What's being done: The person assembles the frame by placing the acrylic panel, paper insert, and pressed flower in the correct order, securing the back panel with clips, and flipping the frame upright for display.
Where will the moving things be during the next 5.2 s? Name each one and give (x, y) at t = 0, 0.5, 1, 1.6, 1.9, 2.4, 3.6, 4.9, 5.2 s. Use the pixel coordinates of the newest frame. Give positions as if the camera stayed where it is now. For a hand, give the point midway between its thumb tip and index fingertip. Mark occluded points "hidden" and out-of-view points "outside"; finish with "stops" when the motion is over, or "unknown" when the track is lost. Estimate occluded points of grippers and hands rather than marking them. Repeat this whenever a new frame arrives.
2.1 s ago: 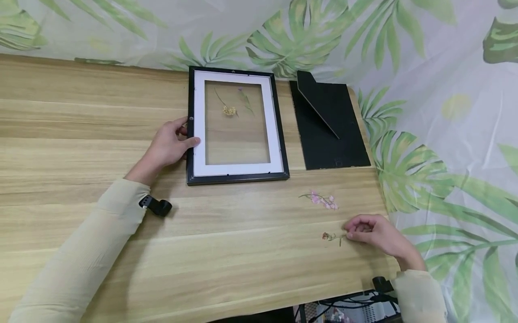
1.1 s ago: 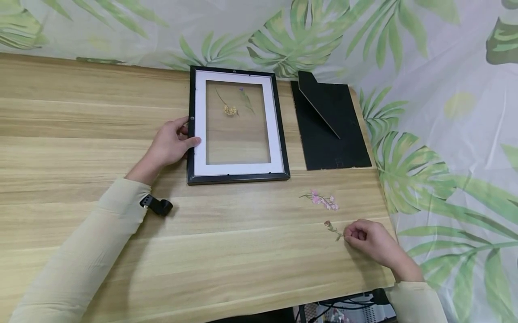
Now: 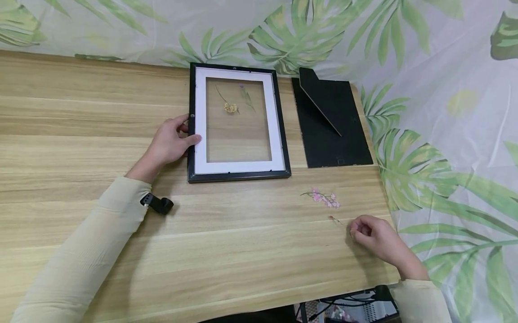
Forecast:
small red pressed flower: (336, 222) (335, 219) (336, 218) (333, 213) (330, 204) (315, 187) (281, 158) (229, 131) (224, 128)
right hand: (341, 232) (338, 228) (336, 226) (332, 219) (326, 212) (316, 198) (281, 168) (229, 139) (222, 135)

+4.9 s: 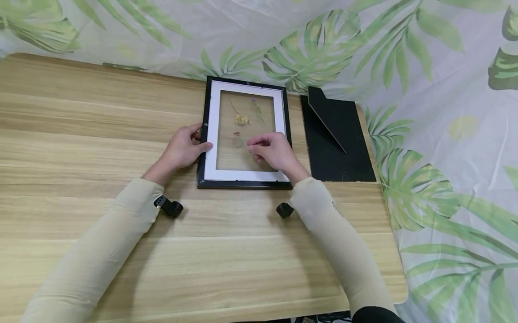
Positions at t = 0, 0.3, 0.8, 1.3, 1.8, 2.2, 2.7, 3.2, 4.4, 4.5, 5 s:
small red pressed flower: (240, 140) (235, 137) (228, 137) stops
right hand: (240, 147) (233, 143) (227, 145) (228, 148) (235, 146) (260, 155) (306, 181) (325, 203) (299, 204) stops

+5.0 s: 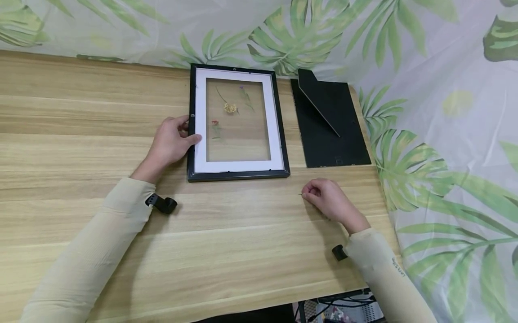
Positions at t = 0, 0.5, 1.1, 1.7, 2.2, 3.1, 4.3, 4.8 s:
pink pressed flower sprig: (312, 199) (318, 213) (320, 212) (320, 213) (320, 214) (319, 214) (323, 218) hidden

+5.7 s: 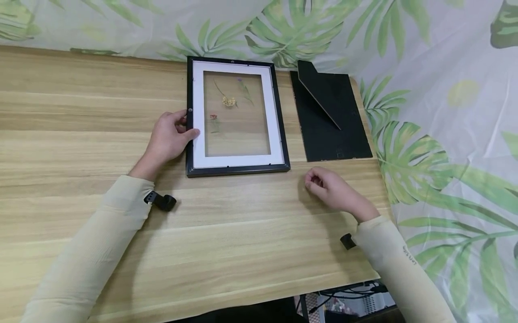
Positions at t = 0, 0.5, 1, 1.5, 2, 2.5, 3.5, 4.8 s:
pink pressed flower sprig: hidden (312, 189) (303, 184) (296, 175) (282, 153) (266, 139) (249, 132) (246, 134)
right hand: (296, 184) (291, 173) (284, 165) (276, 152) (265, 131) (248, 116) (233, 110) (264, 112)

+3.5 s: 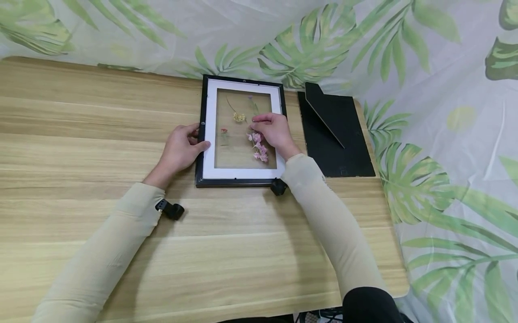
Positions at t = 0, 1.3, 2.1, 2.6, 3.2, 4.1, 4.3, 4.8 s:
right hand: (243, 124) (273, 127) (342, 147) (354, 151) (349, 155) (344, 158) (343, 156) (335, 162)

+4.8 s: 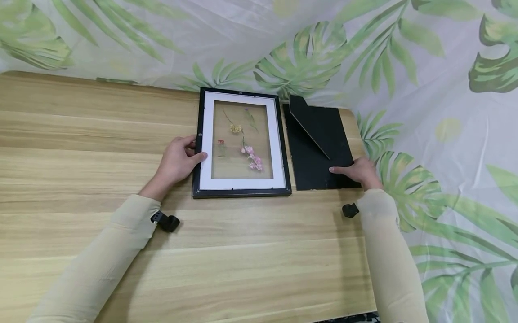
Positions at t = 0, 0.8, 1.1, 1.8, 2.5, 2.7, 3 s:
right hand: (330, 170) (342, 166) (344, 168) (351, 169) (353, 167) (351, 166) (345, 165)

